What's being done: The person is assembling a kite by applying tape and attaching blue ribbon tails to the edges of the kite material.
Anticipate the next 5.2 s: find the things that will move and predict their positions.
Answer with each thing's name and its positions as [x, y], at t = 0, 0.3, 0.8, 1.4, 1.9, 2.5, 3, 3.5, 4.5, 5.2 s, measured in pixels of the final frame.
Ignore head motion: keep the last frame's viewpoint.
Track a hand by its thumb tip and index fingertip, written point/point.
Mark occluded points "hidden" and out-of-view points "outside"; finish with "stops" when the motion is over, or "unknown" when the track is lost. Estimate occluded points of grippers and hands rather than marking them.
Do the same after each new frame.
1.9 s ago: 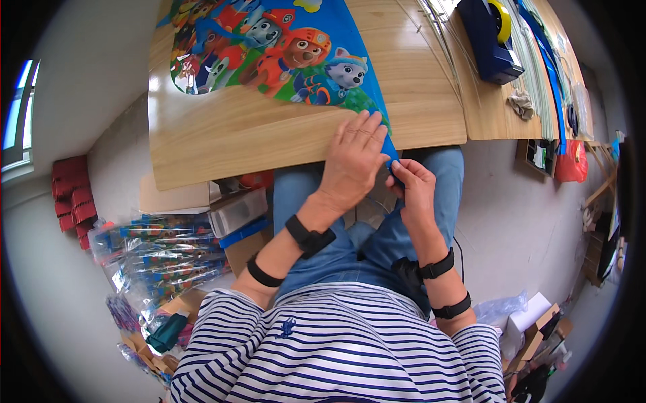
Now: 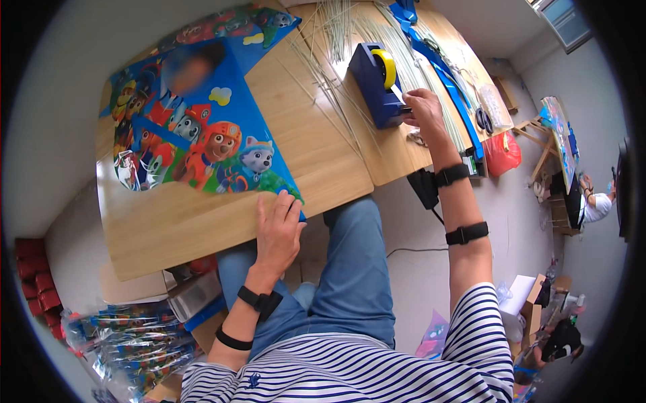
cartoon-printed kite sheet: [192, 121] [192, 119] [194, 116] [190, 124] [182, 142] [188, 158] [192, 160] [195, 161] [175, 136] [205, 139]
blue ribbon tail: [301, 216] [301, 215] [301, 214] [299, 216] [298, 201] [297, 187] [297, 189] [297, 188] [306, 192] [383, 157]
blue ribbon tail: [161, 132] [161, 132] [161, 132] [161, 132] [161, 132] [161, 132] [161, 132] [161, 132] [161, 132] [211, 158]
left hand: [300, 225]/[298, 205] [300, 224]/[298, 203] [299, 224]/[298, 203] [299, 227]/[295, 205] [306, 223]/[299, 201] [309, 226]/[302, 201] [302, 221]/[300, 201] [307, 224]/[301, 201] [311, 229]/[304, 201] [213, 179]/[202, 160]
right hand: [404, 96]/[407, 97] [405, 96]/[406, 102] [418, 128]/[407, 129] [397, 115]/[398, 117] [335, 140]/[336, 140] [290, 169]/[290, 171] [287, 174]/[283, 175] [286, 172]/[285, 173] [292, 171]/[304, 158] [388, 63]/[384, 58]

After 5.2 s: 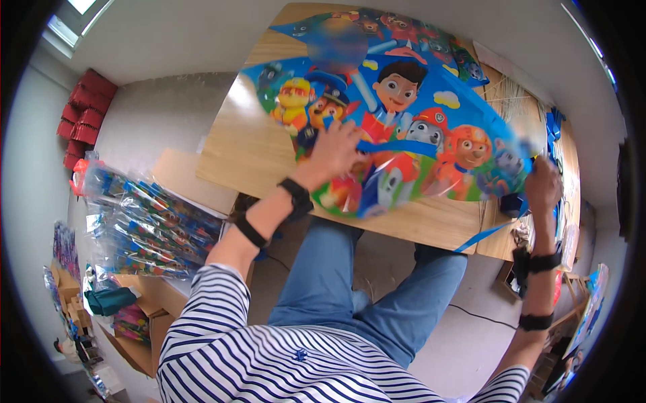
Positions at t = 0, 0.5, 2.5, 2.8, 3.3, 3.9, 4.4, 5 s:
cartoon-printed kite sheet: [389, 126] [426, 96] [392, 142] [392, 142] [391, 139] [393, 141] [394, 140] [398, 140]
blue ribbon tail: [485, 235] [490, 190] [473, 184] stops
blue ribbon tail: [394, 147] [377, 171] [323, 283] [314, 241] [318, 220] [319, 222] [320, 223] [326, 222]
left hand: [361, 158]/[363, 137] [348, 148]/[352, 140] [340, 248]/[347, 230] [328, 207]/[327, 205] [318, 207]/[323, 195] [321, 213]/[329, 198] stops
right hand: [539, 172]/[538, 166] [562, 71]/[554, 52] [356, 245]/[347, 259] [331, 234]/[326, 233] [317, 227]/[310, 230] [313, 232]/[308, 231] [313, 233]/[308, 232] [317, 239]/[315, 240]

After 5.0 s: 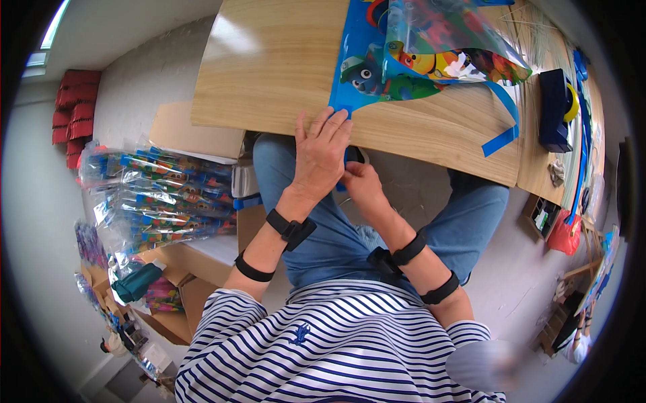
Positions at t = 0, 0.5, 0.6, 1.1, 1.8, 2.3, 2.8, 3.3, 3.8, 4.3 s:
cartoon-printed kite sheet: [422, 50] [426, 38] [429, 37] [432, 37] [425, 35] [420, 33] [415, 28] [407, 27] [406, 30] [407, 32]
blue ribbon tail: [348, 154] [342, 134] [343, 133] [342, 134] [343, 135] [344, 135] [335, 120] stops
left hand: [344, 142]/[349, 124] [331, 144]/[336, 123] [329, 144]/[333, 124] [324, 141]/[331, 121] unknown
right hand: [337, 173]/[334, 173] [562, 145]/[562, 144] [567, 137]/[566, 137] [560, 140]/[556, 139] [552, 145]/[548, 146] [542, 155]/[545, 158] [404, 94]/[408, 89] [357, 88]/[357, 89] [358, 92]/[359, 88] [359, 93]/[360, 91]

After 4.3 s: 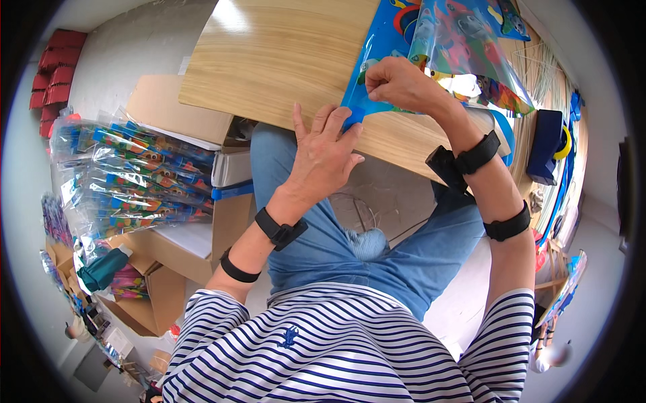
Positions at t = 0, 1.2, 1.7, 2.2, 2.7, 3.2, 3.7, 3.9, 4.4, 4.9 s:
cartoon-printed kite sheet: [442, 50] [441, 52] [442, 53] [444, 51] [445, 44] [436, 38] [420, 47] [411, 43] [417, 44] [427, 39]
blue ribbon tail: [507, 131] [507, 131] [507, 131] [507, 131] [507, 131] [495, 108] [506, 178] [500, 188] [525, 180] [525, 180]
blue ribbon tail: [352, 119] [346, 111] [348, 111] [348, 111] [346, 117] [252, 88] [249, 54] stops
left hand: [359, 159]/[360, 130] [358, 159]/[359, 131] [359, 160]/[360, 133] [357, 159]/[359, 131] [350, 155]/[348, 127] [255, 36]/[249, 21] [390, 89]/[381, 42] [371, 83]/[363, 35] [362, 108]/[369, 63] [377, 181]/[386, 161]
right hand: [377, 97]/[377, 94] [364, 103]/[364, 100] [365, 100]/[366, 91] [359, 103]/[374, 97] [400, 67]/[407, 50] [584, 106]/[581, 98] [544, 128]/[543, 123] [537, 133]/[539, 128] [437, 139]/[456, 122] [525, 226]/[524, 234]

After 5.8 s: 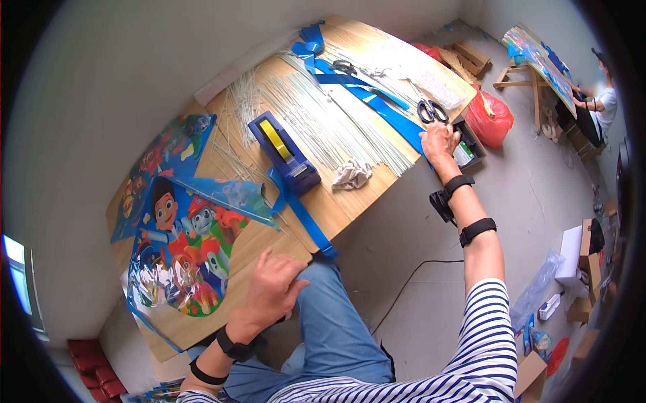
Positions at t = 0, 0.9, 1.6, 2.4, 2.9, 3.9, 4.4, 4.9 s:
bunch of blue ribbon strips: [399, 121] [350, 161] [382, 167] [372, 170] [347, 208] [348, 208] [340, 215] [335, 217]
left hand: [306, 284]/[302, 268] [339, 232]/[341, 228] [343, 195]/[338, 184] [356, 186]/[348, 183] [317, 242]/[309, 233] [246, 222]/[250, 228] [298, 251]/[288, 246] [293, 248]/[291, 239]
right hand: [420, 136]/[427, 131] [361, 222]/[365, 208] [428, 170]/[427, 171] [376, 203]/[374, 204] [327, 244]/[325, 248] [315, 235]/[317, 241] [304, 235]/[305, 239] [303, 235]/[304, 239]

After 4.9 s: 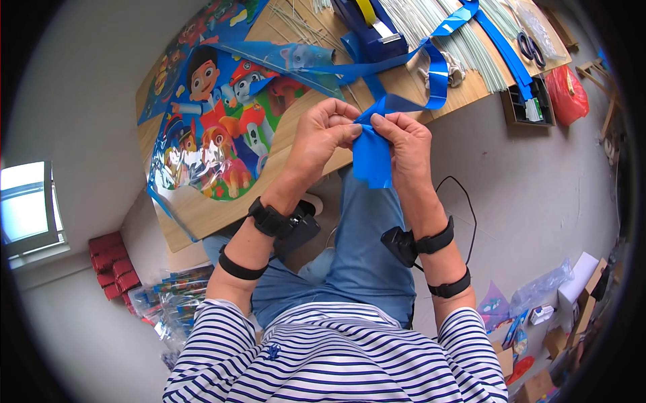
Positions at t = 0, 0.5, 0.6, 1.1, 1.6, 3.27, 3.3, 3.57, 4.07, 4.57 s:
long blue ribbon strip: [378, 66] [378, 66] [378, 66] [378, 66] [378, 66] [373, 75] [376, 72] [391, 64] [403, 65] [401, 70]
bunch of blue ribbon strips: [419, 105] [415, 112] [418, 115] [420, 115] [420, 118] [482, 89] [496, 92] [560, 143] [541, 294] outside
left hand: [360, 128]/[359, 117] [355, 127]/[350, 109] [357, 128]/[351, 110] [359, 122]/[360, 113] [358, 120]/[355, 112] [338, 83]/[336, 68] [337, 83]/[335, 71] [336, 76]/[334, 70] [341, 81]/[339, 74] [348, 84]/[345, 76]
right hand: [376, 115]/[375, 121] [376, 110]/[375, 119] [373, 115]/[372, 126] [369, 114]/[372, 129] [367, 137]/[370, 138] [531, 137]/[530, 127] [546, 146]/[546, 135] [583, 258]/[583, 255] unknown

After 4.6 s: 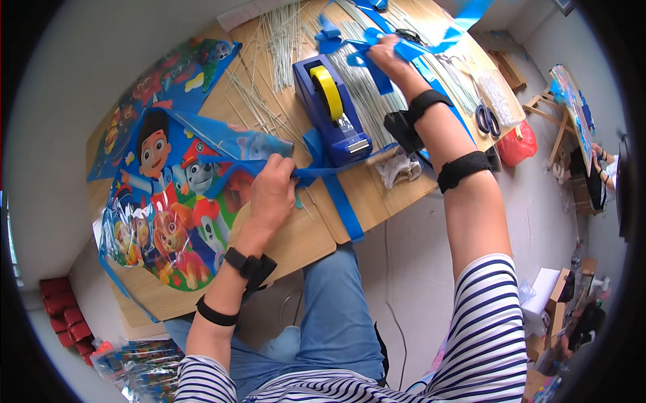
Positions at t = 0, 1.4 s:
bunch of blue ribbon strips: [409, 48] [388, 74]
left hand: [294, 179]/[292, 172] [280, 188]/[277, 185]
right hand: [374, 54]/[377, 54] [433, 16]/[409, 13]

